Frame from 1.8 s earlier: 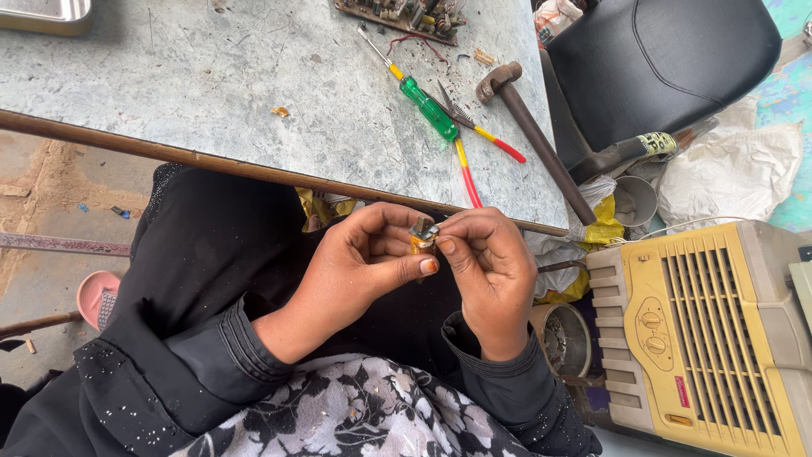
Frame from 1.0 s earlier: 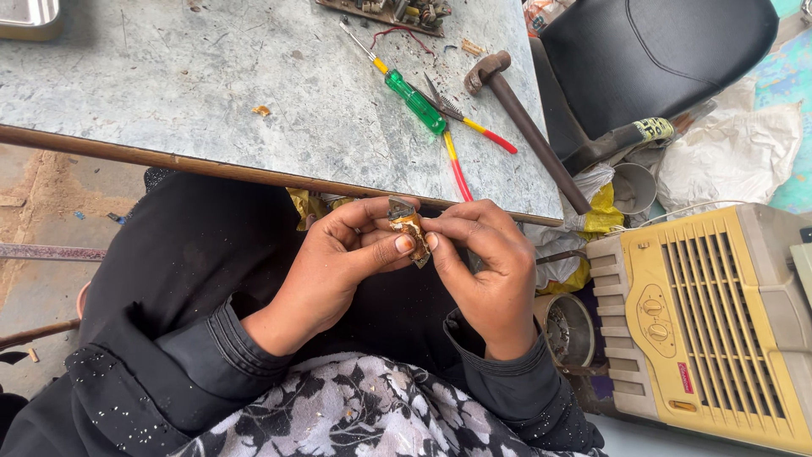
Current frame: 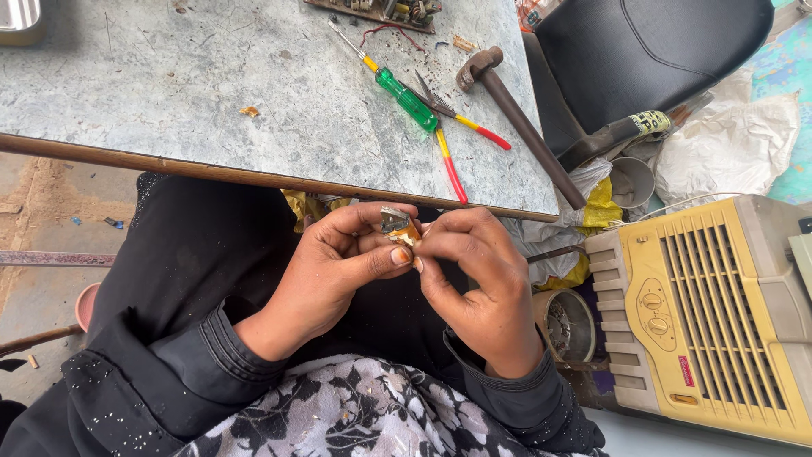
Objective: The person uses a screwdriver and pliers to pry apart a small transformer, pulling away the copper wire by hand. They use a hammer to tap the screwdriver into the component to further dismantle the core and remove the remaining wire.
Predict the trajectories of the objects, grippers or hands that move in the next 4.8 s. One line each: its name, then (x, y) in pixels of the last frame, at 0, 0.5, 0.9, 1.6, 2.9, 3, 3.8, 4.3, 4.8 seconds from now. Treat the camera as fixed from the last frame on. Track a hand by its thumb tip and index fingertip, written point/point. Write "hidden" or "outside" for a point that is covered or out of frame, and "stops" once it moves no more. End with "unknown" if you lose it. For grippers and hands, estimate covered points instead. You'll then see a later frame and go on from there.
small copper-wound transformer: (402, 231) (399, 233) (399, 230) (404, 235) (256, 181) (250, 184) (239, 230) (246, 237) (248, 248)
green-handled screwdriver: (390, 83) (390, 83) (390, 83) (390, 83) (400, 181) (360, 244) (299, 350) (306, 342) (285, 354)
left hand: (398, 252)/(409, 211) (396, 258)/(408, 213) (393, 248)/(409, 203) (403, 260)/(411, 220) (198, 134)/(236, 138) (199, 143)/(234, 143) (120, 158)/(214, 108) (177, 167)/(237, 170) (106, 170)/(208, 232)
right hand: (422, 260)/(422, 245) (418, 263)/(420, 252) (419, 256)/(426, 231) (426, 242)/(433, 229) (406, 198)/(403, 180) (382, 256)/(373, 214) (300, 357)/(288, 284) (305, 348)/(287, 275) (287, 354)/(270, 287)

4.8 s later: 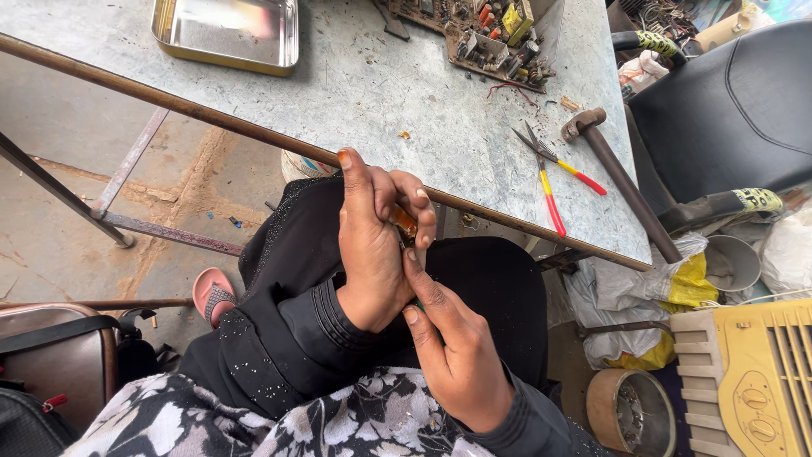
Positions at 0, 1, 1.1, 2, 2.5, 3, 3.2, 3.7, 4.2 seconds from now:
green-handled screwdriver: (416, 303) (430, 301) (417, 290) (456, 307) (438, 307) (425, 294) (421, 289) (430, 296) (439, 303)
left hand: (338, 157)/(378, 209) (309, 160)/(357, 213) (312, 161)/(361, 212) (329, 170)/(374, 218) (324, 167)/(372, 212) (325, 163)/(369, 216) (319, 160)/(364, 211) (371, 186)/(402, 236) (310, 163)/(358, 209)
right hand: (409, 312)/(408, 256) (418, 310)/(420, 257) (408, 307)/(407, 253) (433, 303)/(438, 248) (422, 309)/(417, 254) (417, 307)/(413, 251) (412, 301)/(410, 246) (464, 245)/(466, 215) (428, 308)/(428, 255)

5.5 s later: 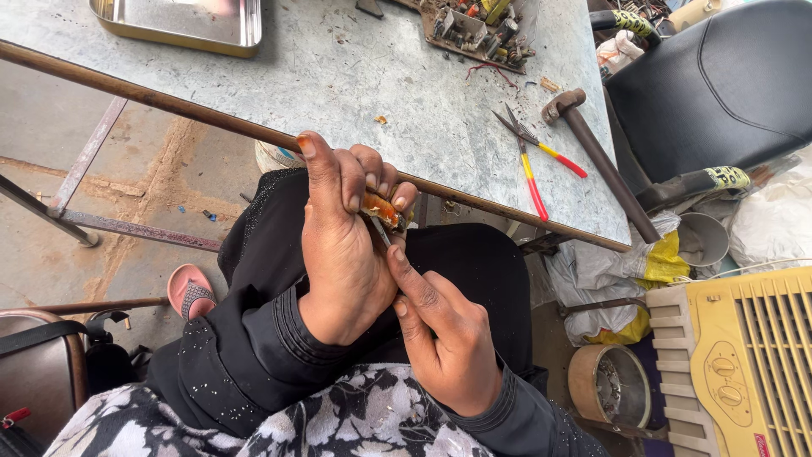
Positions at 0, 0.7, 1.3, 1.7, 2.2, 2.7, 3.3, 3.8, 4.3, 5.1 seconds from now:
small copper-wound transformer: (382, 209) (391, 211) (392, 208) (409, 204) (426, 220) (426, 219) (481, 209) (484, 212) (483, 238) (490, 229)
green-handled screwdriver: (406, 289) (413, 287) (497, 154) (483, 132) stops
left hand: (291, 146)/(342, 205) (309, 151)/(356, 207) (333, 145)/(379, 176) (384, 164)/(402, 158) (408, 172)/(432, 191) (408, 171)/(435, 189) (476, 218)/(478, 185) (479, 229)/(483, 193) (479, 242)/(483, 209) (486, 243)/(489, 211)
right hand: (399, 298)/(395, 244) (409, 297)/(402, 246) (479, 154)/(491, 125) (433, 219)/(439, 195) (435, 210)/(443, 209) (442, 209)/(447, 204) (501, 209)/(508, 203) (499, 219)/(503, 212) (589, 192)/(594, 187) (509, 226)/(516, 225)

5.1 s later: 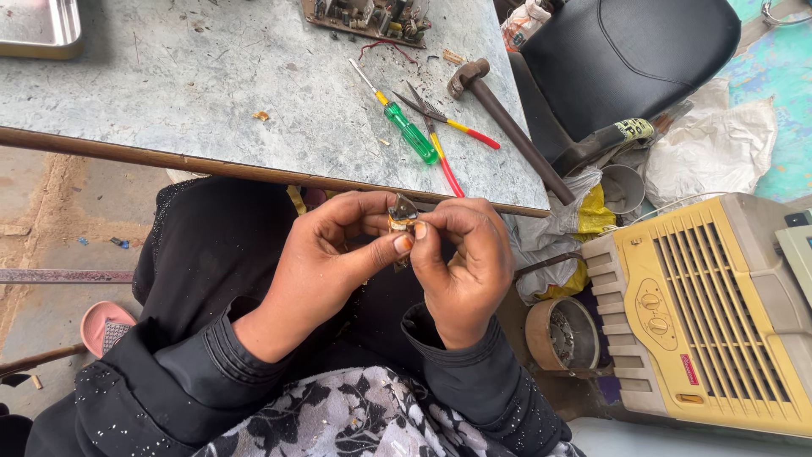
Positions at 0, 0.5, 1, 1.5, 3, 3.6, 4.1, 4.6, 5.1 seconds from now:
small copper-wound transformer: (403, 226) (399, 230) (339, 205) (290, 209) (248, 223) (272, 224) (258, 194) (295, 212) (315, 242)
green-handled screwdriver: (396, 116) (396, 116) (396, 116) (408, 181) (296, 299) (320, 275) (399, 143) (400, 122) (400, 122)
left hand: (401, 242)/(404, 204) (387, 227)/(403, 206) (327, 186)/(352, 168) (256, 138)/(315, 115) (158, 158)/(210, 106) (220, 162)/(266, 130) (161, 122)/(238, 108) (285, 150)/(316, 111) (321, 197)/(368, 129)
right hand: (422, 220)/(429, 218) (427, 221)/(424, 208) (420, 144)/(425, 118) (406, 196)/(410, 166) (297, 312)/(281, 253) (321, 293)/(308, 238) (389, 142)/(399, 118) (305, 218)/(304, 191) (334, 219)/(328, 214)

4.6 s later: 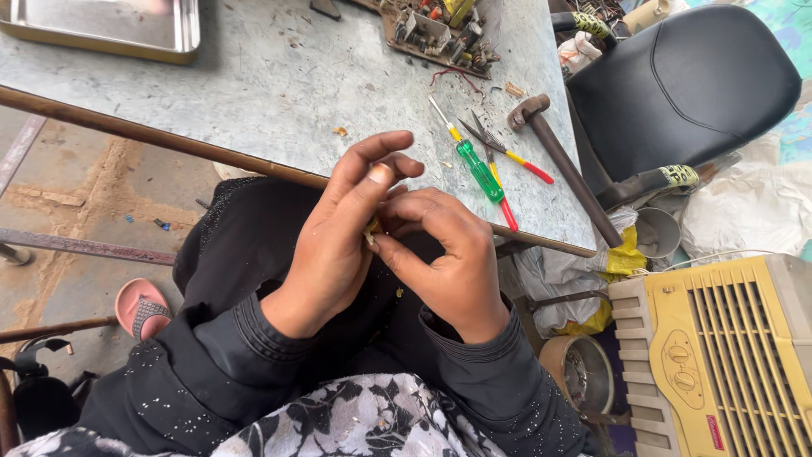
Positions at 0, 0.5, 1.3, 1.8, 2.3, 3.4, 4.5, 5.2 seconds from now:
small copper-wound transformer: (373, 230) (385, 259) (396, 269) (416, 284) (418, 282) (322, 222) (307, 246) (334, 255)
green-handled screwdriver: (467, 152) (467, 152) (467, 152) (467, 152) (467, 152) (362, 316) (375, 341) (411, 290)
left hand: (377, 172)/(405, 137) (401, 218)/(451, 160) (399, 239)/(421, 175) (435, 246)/(457, 197) (431, 256)/(478, 203) (291, 182)/(297, 105) (202, 172)/(297, 178) (218, 181)/(294, 235)
right hand: (379, 235)/(385, 211) (401, 239)/(397, 233) (396, 293)/(407, 259) (434, 280)/(439, 255) (425, 280)/(430, 260) (365, 330)/(353, 269) (383, 350)/(360, 297) (414, 300)/(409, 242)

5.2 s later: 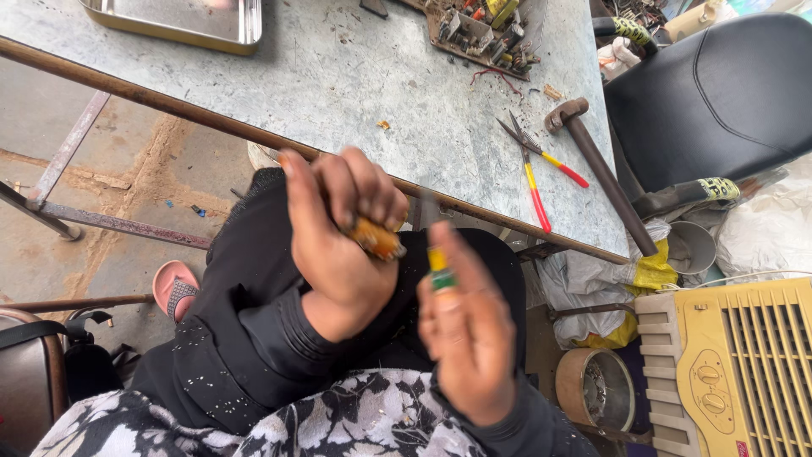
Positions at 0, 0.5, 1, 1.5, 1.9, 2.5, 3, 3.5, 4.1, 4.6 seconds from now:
small copper-wound transformer: (374, 237) (399, 233) (473, 227) (474, 219) (471, 231) (473, 234) (472, 240) (470, 260) (498, 243) (492, 247)
green-handled screwdriver: (441, 278) (495, 153) stops
left hand: (277, 160)/(338, 216) (363, 145)/(402, 173) (480, 246)/(482, 195) (472, 230)/(485, 218) (485, 256)/(468, 203) (486, 252)/(475, 216) (484, 262)/(468, 231) (472, 276)/(482, 234) (473, 237)/(495, 212) (471, 251)/(484, 222)
right hand: (443, 289)/(440, 234) (436, 233)/(442, 205) (491, 219)/(497, 217) (562, 240)/(567, 237) (481, 252)/(500, 232) (498, 243)/(504, 239) (509, 244)/(519, 243) (505, 259)/(500, 235) (501, 269)/(510, 241) (486, 273)/(515, 251)

